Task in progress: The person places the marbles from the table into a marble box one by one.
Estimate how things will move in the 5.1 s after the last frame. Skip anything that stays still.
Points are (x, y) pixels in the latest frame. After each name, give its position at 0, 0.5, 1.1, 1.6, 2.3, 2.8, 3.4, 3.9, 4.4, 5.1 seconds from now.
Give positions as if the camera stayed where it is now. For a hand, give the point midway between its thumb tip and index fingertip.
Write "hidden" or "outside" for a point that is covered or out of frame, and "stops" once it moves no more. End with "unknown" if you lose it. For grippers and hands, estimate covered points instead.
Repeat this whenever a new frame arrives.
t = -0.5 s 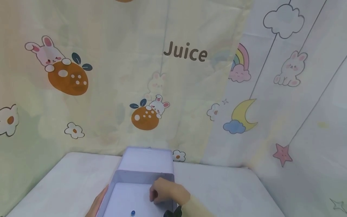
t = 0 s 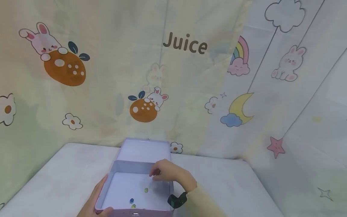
green glass marble: hidden hidden (184, 194) (182, 196) (180, 196) (179, 195) (178, 192) (178, 192) (178, 184) (174, 178)
right hand: (153, 180) (182, 178) (185, 192) (183, 199) (181, 200) (180, 198) (179, 196) (179, 195) (179, 188) (174, 182)

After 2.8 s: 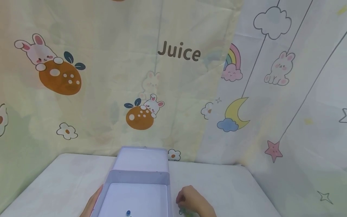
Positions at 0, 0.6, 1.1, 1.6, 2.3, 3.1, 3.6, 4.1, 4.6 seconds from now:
green glass marble: (178, 203) (177, 200) (176, 200) (176, 191) (171, 186) (156, 188) (153, 195) (148, 194) (144, 195)
right hand: (178, 206) (178, 204) (177, 203) (177, 196) (172, 189) (157, 192) (156, 197) (151, 197) (150, 188)

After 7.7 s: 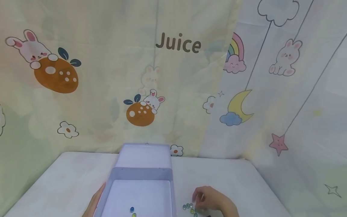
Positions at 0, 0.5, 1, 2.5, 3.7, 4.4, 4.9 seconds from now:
green glass marble: (194, 203) (194, 204) (196, 197) (189, 186) (167, 190) (153, 201) (150, 197)
right hand: (197, 206) (198, 207) (199, 202) (191, 192) (171, 195) (160, 202) (158, 195)

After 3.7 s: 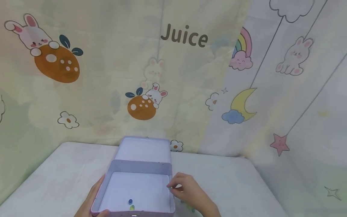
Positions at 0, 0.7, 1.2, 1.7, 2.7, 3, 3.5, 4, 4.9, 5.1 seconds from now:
green glass marble: (169, 187) (152, 200) (149, 195) (148, 188) (111, 205) stops
right hand: (171, 191) (159, 197) (157, 190) (154, 187) (153, 180) (170, 177) (193, 197) (192, 208) (195, 210) (197, 208)

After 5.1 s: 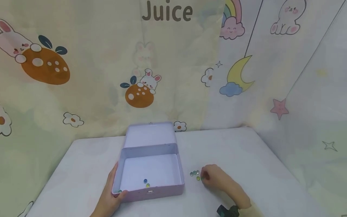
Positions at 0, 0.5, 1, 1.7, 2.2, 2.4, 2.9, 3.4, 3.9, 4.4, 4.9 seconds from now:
blue-green glass marble: (202, 179) (202, 179) (202, 178) (196, 165) (181, 154) (177, 151) (167, 152) (165, 154) (161, 161) (157, 167) (155, 169)
right hand: (203, 181) (203, 182) (203, 181) (199, 168) (185, 156) (181, 153) (172, 154) (169, 156) (165, 161) (164, 166) (163, 167)

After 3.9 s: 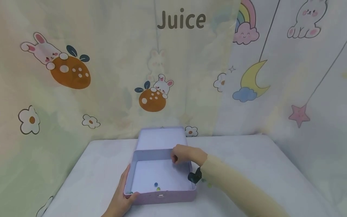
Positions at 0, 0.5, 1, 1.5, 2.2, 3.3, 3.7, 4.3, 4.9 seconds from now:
blue-green glass marble: (173, 162) (169, 169) (168, 170) (131, 191) stops
right hand: (176, 165) (175, 169) (174, 170) (172, 166) (187, 162) (209, 177) (211, 181) stops

